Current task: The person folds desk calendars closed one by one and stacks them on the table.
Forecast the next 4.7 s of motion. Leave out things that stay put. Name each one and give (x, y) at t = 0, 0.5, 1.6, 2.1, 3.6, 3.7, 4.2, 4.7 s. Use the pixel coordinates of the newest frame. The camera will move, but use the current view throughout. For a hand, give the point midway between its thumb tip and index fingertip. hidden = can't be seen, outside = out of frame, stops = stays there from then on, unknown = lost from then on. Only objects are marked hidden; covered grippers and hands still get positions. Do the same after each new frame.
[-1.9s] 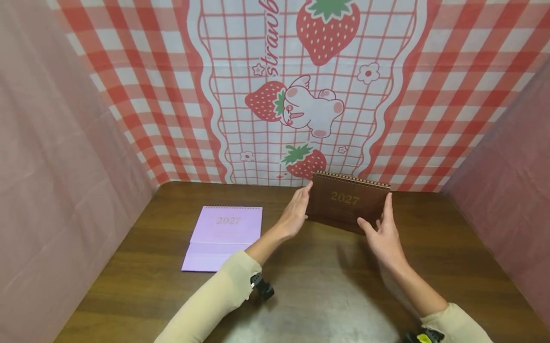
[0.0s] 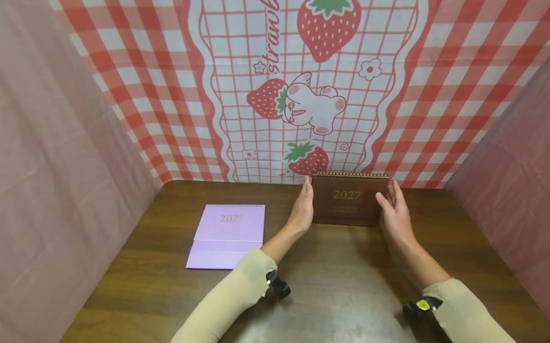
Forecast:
brown 2027 desk calendar: (348, 199) (348, 198) (329, 202) (315, 203) (307, 205) (308, 205) (309, 208) (309, 211)
left hand: (312, 178) (315, 179) (295, 181) (280, 183) (278, 190) stops
right hand: (390, 184) (385, 183) (367, 190) (353, 194) (350, 192) (350, 192) (353, 190) (349, 195)

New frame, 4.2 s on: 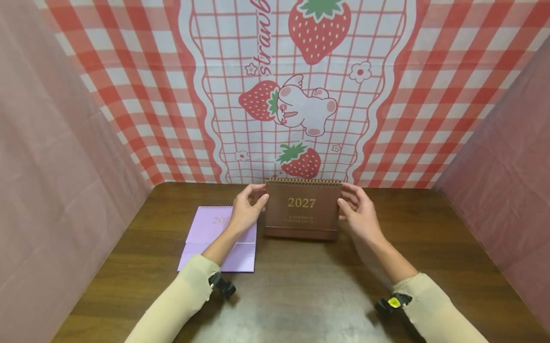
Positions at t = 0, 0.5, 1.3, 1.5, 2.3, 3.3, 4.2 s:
brown 2027 desk calendar: (302, 210) (302, 212) (300, 222) (301, 225) (301, 234) stops
left hand: (272, 191) (272, 193) (273, 200) (273, 203) (274, 215) (286, 212) (301, 232)
right hand: (345, 191) (341, 196) (338, 200) (337, 202) (333, 212) (323, 212) (305, 235)

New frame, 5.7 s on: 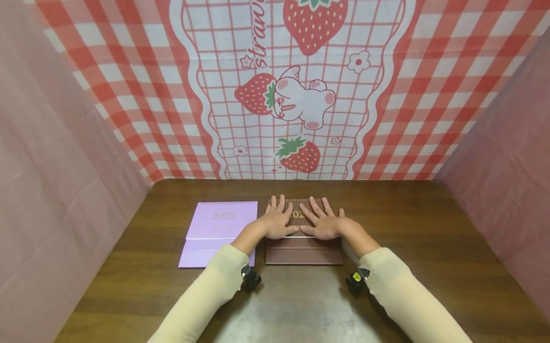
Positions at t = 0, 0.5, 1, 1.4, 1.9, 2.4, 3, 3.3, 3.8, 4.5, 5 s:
left hand: (300, 215) (301, 216) (300, 215) (296, 209) (287, 212) (277, 209) (279, 210) (277, 209) (281, 210) (285, 218) (280, 216)
right hand: (304, 214) (306, 215) (305, 215) (309, 207) (321, 204) (329, 204) (324, 210) (325, 213) (325, 216) (326, 220) (321, 219)

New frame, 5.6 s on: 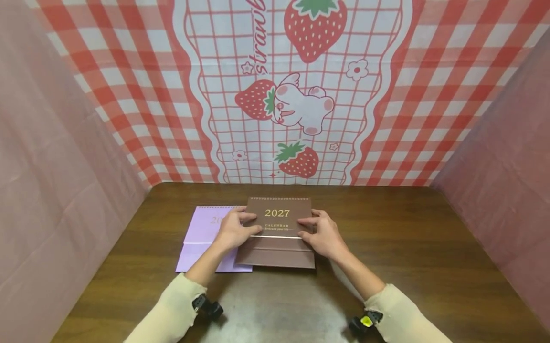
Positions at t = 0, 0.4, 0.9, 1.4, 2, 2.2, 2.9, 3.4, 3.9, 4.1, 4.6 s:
brown 2027 desk calendar: (278, 232) (263, 234) (243, 236) (227, 237) (215, 231) (218, 231) (219, 237) stops
left hand: (264, 221) (251, 222) (232, 225) (216, 225) (206, 220) (207, 221) (212, 224) (213, 225) (211, 220) (211, 215) (217, 210)
right hand: (303, 227) (290, 229) (269, 230) (253, 231) (243, 226) (244, 227) (247, 231) (247, 233) (250, 228) (255, 219) (278, 211)

